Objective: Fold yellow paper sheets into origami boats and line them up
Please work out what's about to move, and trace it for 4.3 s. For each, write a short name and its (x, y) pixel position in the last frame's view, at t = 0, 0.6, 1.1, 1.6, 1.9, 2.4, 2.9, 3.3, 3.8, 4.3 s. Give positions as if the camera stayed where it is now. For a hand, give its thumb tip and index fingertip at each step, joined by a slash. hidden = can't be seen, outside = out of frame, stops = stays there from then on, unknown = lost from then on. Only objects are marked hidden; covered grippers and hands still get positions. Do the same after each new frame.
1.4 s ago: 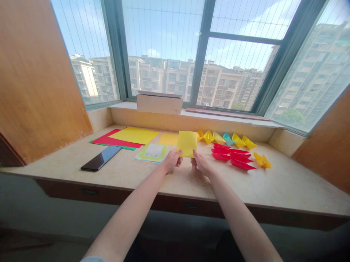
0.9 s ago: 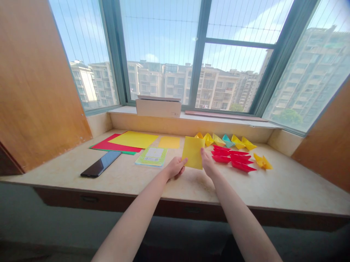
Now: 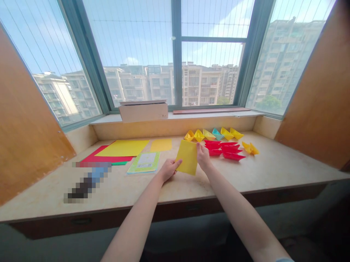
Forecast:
folded yellow paper sheet: (187, 157) (177, 143) (185, 149) (186, 151) (187, 153) (186, 156) (185, 153) (187, 149) (188, 147) (188, 143)
left hand: (182, 160)/(180, 168) (166, 138)/(167, 146) (177, 149)/(179, 158) (176, 147)/(183, 153) (175, 146)/(176, 158) (172, 147)/(171, 160) (171, 146)/(173, 159) (176, 149)/(176, 164) (176, 149)/(177, 158) (170, 144)/(176, 156)
right hand: (198, 143)/(194, 148) (187, 148)/(186, 149) (195, 144)/(194, 152) (196, 144)/(195, 152) (197, 144)/(197, 151) (196, 145)/(197, 153) (196, 143)/(197, 151) (198, 141)/(195, 146) (199, 141)/(195, 143) (202, 142)/(197, 144)

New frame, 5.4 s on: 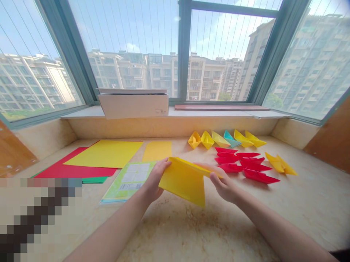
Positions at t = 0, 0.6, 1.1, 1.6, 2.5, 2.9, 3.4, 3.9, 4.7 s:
folded yellow paper sheet: (185, 180) (192, 195) (191, 188) (192, 189) (190, 196) (189, 196) (188, 197) (191, 193) (188, 198)
left hand: (174, 161)/(180, 161) (181, 175)/(188, 177) (160, 152)/(159, 151) (175, 180)/(176, 186) (182, 178)/(187, 170) (182, 180)/(188, 171) (181, 181)/(190, 174) (180, 182)/(189, 174) (184, 172)/(183, 172)
right hand: (209, 174)/(195, 166) (210, 169)/(203, 163) (201, 173)/(196, 169) (204, 174)/(198, 164) (209, 186)/(189, 186) (210, 188)/(189, 188) (203, 194)/(190, 192) (203, 174)/(201, 175) (202, 182)/(198, 176)

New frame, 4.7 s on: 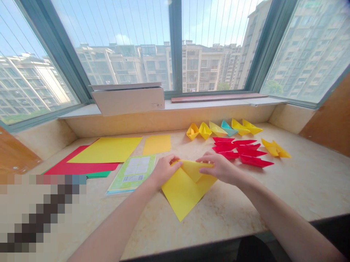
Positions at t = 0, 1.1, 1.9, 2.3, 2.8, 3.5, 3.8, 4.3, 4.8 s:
folded yellow paper sheet: (187, 185) (194, 190) (184, 147) (188, 151) (193, 151) stops
left hand: (182, 162)/(181, 163) (189, 168)/(189, 176) (175, 152)/(175, 151) (184, 161)/(187, 156) (194, 168)/(196, 159) (192, 165)/(197, 159) (189, 163)/(192, 155) (192, 167)/(196, 163) (198, 171)/(204, 171)
right hand: (200, 170)/(196, 165) (207, 154)/(209, 159) (193, 184)/(184, 172) (201, 174)/(191, 174) (197, 165)/(197, 166) (198, 160)/(199, 163) (200, 161)/(199, 163) (202, 163)/(204, 163) (201, 162)/(203, 162)

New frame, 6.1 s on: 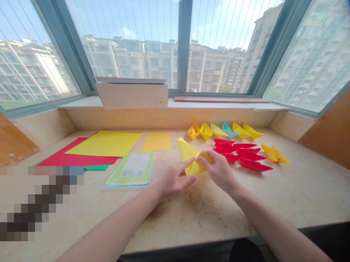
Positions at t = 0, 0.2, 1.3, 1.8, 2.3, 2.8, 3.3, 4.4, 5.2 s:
folded yellow paper sheet: (191, 156) (192, 155) (196, 158) (191, 181) (193, 179) (193, 178) (191, 180) (187, 191) (185, 189)
left hand: (196, 177)/(197, 159) (194, 174)/(197, 159) (181, 153)/(188, 153) (187, 156)/(188, 164) (193, 167)/(193, 159) (191, 171)/(192, 153) (191, 175)/(195, 166) (193, 163)/(195, 180) unknown
right hand: (198, 157)/(198, 158) (199, 158)/(199, 155) (194, 171)/(187, 160) (215, 152)/(206, 155) (196, 165)/(196, 175) (196, 165)/(198, 173) (196, 166)/(195, 174) (195, 171)/(193, 180) (194, 168)/(200, 178)

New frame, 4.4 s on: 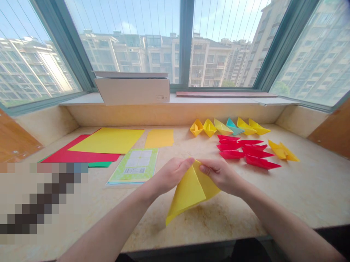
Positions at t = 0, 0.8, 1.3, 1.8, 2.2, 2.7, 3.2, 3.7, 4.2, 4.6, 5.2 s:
folded yellow paper sheet: (191, 189) (189, 187) (189, 186) (190, 184) (195, 179) (194, 143) (191, 147) (194, 150) (199, 152) (202, 152) (198, 147)
right hand: (199, 168)/(197, 177) (198, 166)/(205, 176) (198, 166)/(204, 177) (199, 164)/(203, 173) (202, 161)/(197, 154) (203, 158)/(200, 151) (204, 164)/(203, 162) (204, 162)/(205, 161) (205, 160)/(204, 157) (204, 162)/(205, 159) (211, 156)/(213, 156)

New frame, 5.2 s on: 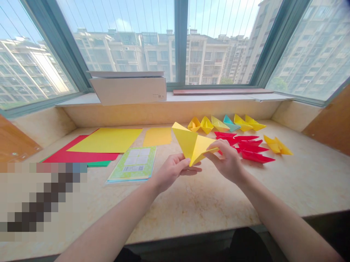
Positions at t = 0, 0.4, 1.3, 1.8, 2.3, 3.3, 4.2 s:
folded yellow paper sheet: (194, 144) (194, 139) (184, 135) (185, 138) (177, 132) (179, 138) (182, 137)
left hand: (193, 160)/(200, 158) (192, 156)/(198, 152) (195, 155)/(194, 150) (195, 157)/(195, 160) (190, 150)/(188, 152) (195, 161)/(194, 164) (196, 159)/(197, 162)
right hand: (206, 152)/(209, 152) (210, 156)/(210, 157) (197, 156)/(202, 137) (199, 159)/(198, 143) (198, 159)/(206, 141) (194, 162)/(184, 166) (195, 158)/(189, 166)

